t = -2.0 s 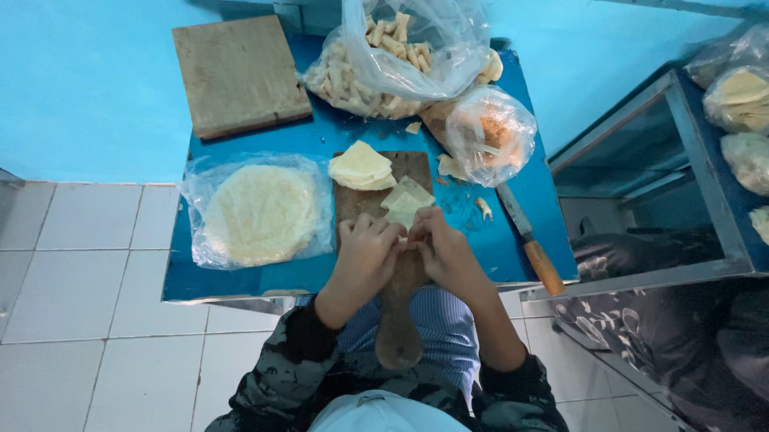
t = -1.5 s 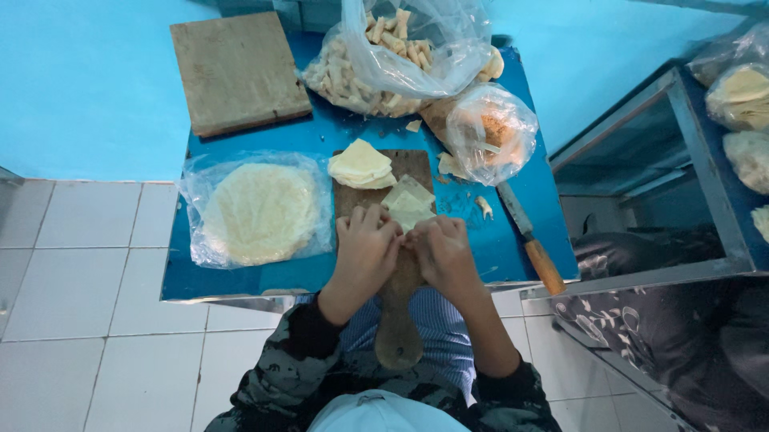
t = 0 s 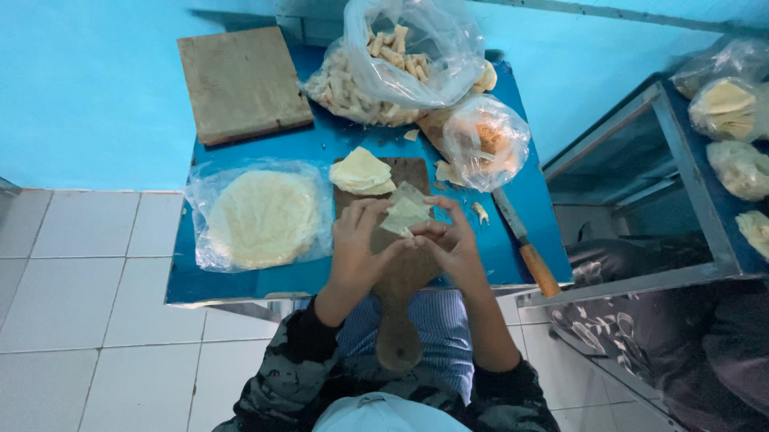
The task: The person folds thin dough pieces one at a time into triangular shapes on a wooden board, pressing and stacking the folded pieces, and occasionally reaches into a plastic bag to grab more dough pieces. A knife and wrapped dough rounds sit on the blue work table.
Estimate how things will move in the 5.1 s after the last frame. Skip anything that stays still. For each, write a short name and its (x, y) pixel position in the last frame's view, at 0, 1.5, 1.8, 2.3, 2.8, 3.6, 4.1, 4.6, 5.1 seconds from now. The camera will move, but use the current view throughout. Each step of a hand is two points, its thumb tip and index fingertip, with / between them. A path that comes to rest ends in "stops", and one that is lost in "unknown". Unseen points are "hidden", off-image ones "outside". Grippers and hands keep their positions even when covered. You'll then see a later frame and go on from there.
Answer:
thin triangular dough wrapper: (405, 217) (405, 217) (411, 217) (407, 231) (401, 234) (403, 234) (406, 232) (401, 229) (400, 229)
white plastic spoon: (481, 155) (492, 146) (515, 157) (432, 225) (417, 233) (484, 158) stops
left hand: (414, 241)/(392, 203) (399, 234)/(388, 213) (408, 223)/(391, 201) (387, 230)/(384, 208) (387, 231)/(379, 209) (390, 228)/(392, 215) (397, 236)/(395, 231) (395, 237)/(396, 226) (398, 241)/(395, 237)
right hand: (415, 239)/(427, 202) (504, 146)/(531, 140) (547, 169)/(575, 165) (465, 223)/(486, 212) (449, 249)/(464, 253) (477, 194)/(506, 175) (425, 232)/(438, 213) (404, 243)/(419, 221) (410, 237)/(421, 222)

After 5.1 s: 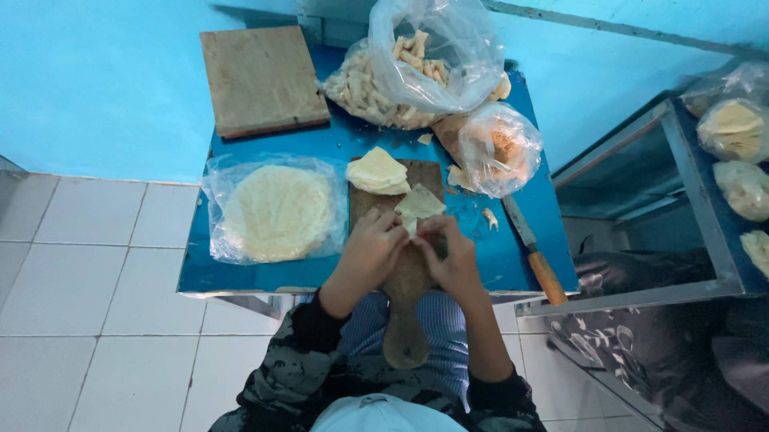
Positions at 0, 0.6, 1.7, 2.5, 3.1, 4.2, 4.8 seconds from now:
white plastic spoon: (497, 164) (497, 164) (497, 164) (497, 164) (497, 164) hidden (499, 143)
left hand: (404, 242)/(402, 239) (400, 241)/(399, 239) (396, 247)/(397, 239) (392, 234)/(396, 217) (404, 238)/(393, 199) (399, 237)/(384, 203) (402, 238)/(386, 206)
right hand: (416, 239)/(429, 226) (416, 249)/(418, 235) (410, 252)/(411, 239) (411, 242)/(406, 228) (410, 244)/(420, 205) (484, 171)/(495, 151) (489, 144)/(498, 132)

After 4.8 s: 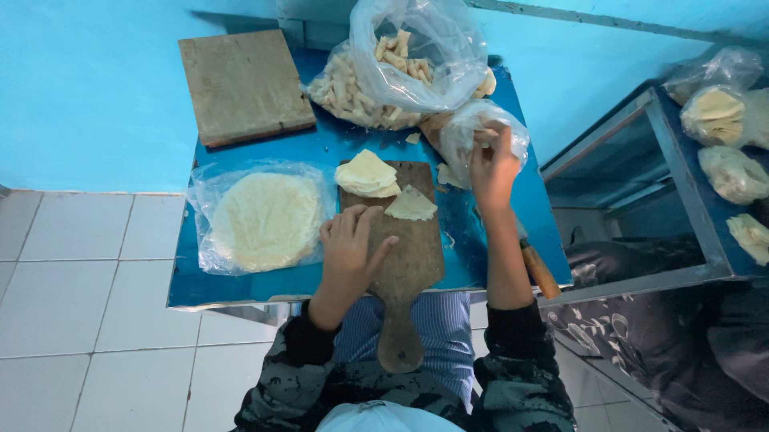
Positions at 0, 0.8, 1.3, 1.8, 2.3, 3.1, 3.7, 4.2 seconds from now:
white plastic spoon: (488, 139) (500, 145) (500, 150) (502, 153) (504, 152) (497, 138) (515, 154) (438, 182)
left hand: (395, 239)/(377, 208) (403, 223)/(393, 201) (394, 217)/(394, 204) (383, 216)/(388, 202) (383, 219)/(394, 194) (386, 219)/(393, 198) (386, 216)/(389, 201) (384, 213)/(393, 194)
right hand: (478, 140)/(486, 128) (534, 149)/(553, 137) (531, 151)/(549, 140) (534, 151)/(551, 138) (528, 146)/(540, 133) (498, 141)/(510, 131) (552, 153)/(572, 145) (468, 168)/(481, 155)

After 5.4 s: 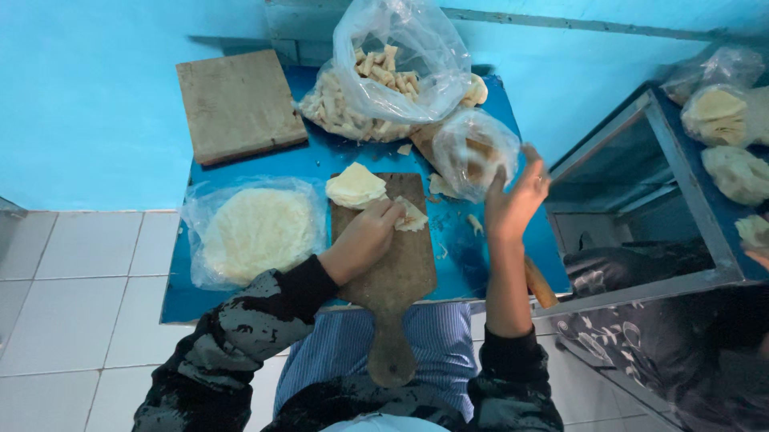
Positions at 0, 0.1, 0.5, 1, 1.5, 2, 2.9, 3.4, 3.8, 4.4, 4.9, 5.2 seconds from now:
thin triangular dough wrapper: (410, 216) (410, 216) (410, 217) (405, 213) (406, 213) (407, 209) (403, 209) (405, 208) (402, 207) (402, 205) (405, 181) (424, 191)
left hand: (390, 226)/(403, 212) (390, 229)/(402, 217) (389, 240)/(402, 221) (392, 236)/(406, 223) (393, 236)/(404, 220) (398, 226)/(405, 215) (398, 218)/(400, 208) (396, 206)/(399, 203) (395, 208)/(396, 205) (398, 193)/(396, 186) (394, 178)/(399, 160) (407, 199)/(414, 191)
right hand: (512, 169)/(532, 153) (488, 178)/(498, 163) (425, 220)/(429, 197) (410, 214)/(413, 192) (418, 231)/(428, 195) (415, 223)/(422, 194) (411, 218)/(410, 199) (414, 209)/(414, 179) (412, 209)/(412, 185) (411, 210)/(404, 192) (415, 187)/(434, 151) (421, 193)/(433, 151)

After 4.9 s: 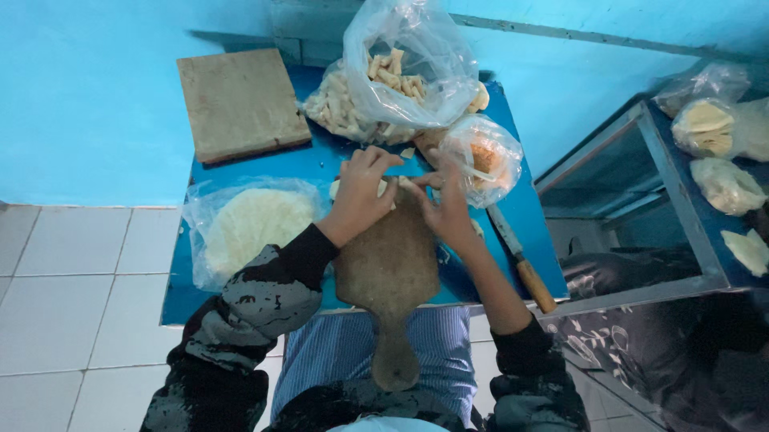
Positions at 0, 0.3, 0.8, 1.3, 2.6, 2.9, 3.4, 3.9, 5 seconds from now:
thin triangular dough wrapper: (405, 184) (424, 194) (440, 162) hidden hidden hidden hidden hidden hidden
plastic piping bag of pale paste: (481, 98) (481, 98) (481, 98) (481, 98) (522, 195) (496, 248) (490, 261) (508, 263) (516, 270)
left hand: (395, 181)/(400, 163) (408, 202)/(415, 194) (409, 192)/(410, 167) (409, 198)/(408, 177) (513, 232)/(510, 178) (517, 241)/(522, 247) (501, 249)/(510, 252) (516, 264)/(521, 260) (419, 197)/(422, 183)
right hand: (414, 190)/(434, 155) (420, 196)/(433, 154) (453, 165)/(478, 136) (480, 65)/(496, 23) (557, 159)/(571, 119) (514, 209)/(525, 172) (509, 244)/(501, 222) (510, 238)/(486, 224) (492, 242)/(503, 249)

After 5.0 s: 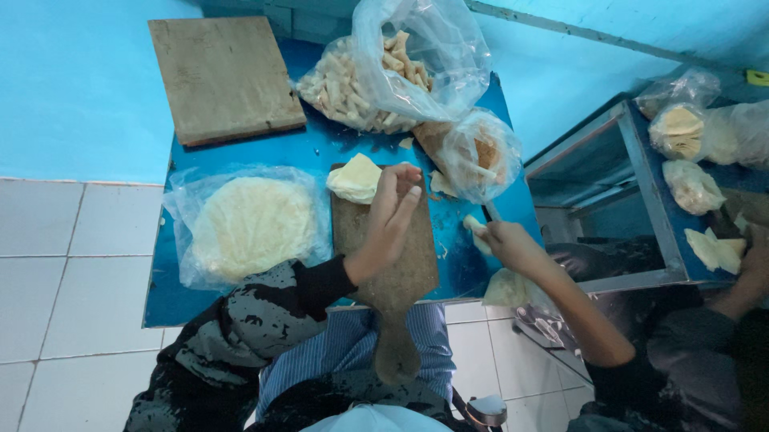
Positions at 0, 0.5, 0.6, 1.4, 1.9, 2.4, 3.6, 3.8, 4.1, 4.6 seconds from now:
plastic piping bag of pale paste: (499, 260) (499, 259) (500, 259) (503, 258) (505, 260) (514, 269) (485, 86) stops
left hand: (415, 189)/(417, 174) (416, 191)/(417, 173) (418, 191)/(419, 173) (418, 192)/(420, 175) (419, 192)/(421, 175) (418, 192)/(419, 176) (365, 168)/(397, 215) (397, 175)/(402, 184) (375, 180)/(386, 140) (360, 174)/(382, 148)
right hand: (477, 233)/(486, 240) (474, 252)/(485, 240) (476, 248)/(487, 239) (483, 246)/(495, 239) (481, 233)/(489, 236) (494, 256)/(508, 242) (585, 89)/(544, 65) (624, 137)/(551, 103) (546, 197)/(503, 146) (418, 192)/(444, 157)

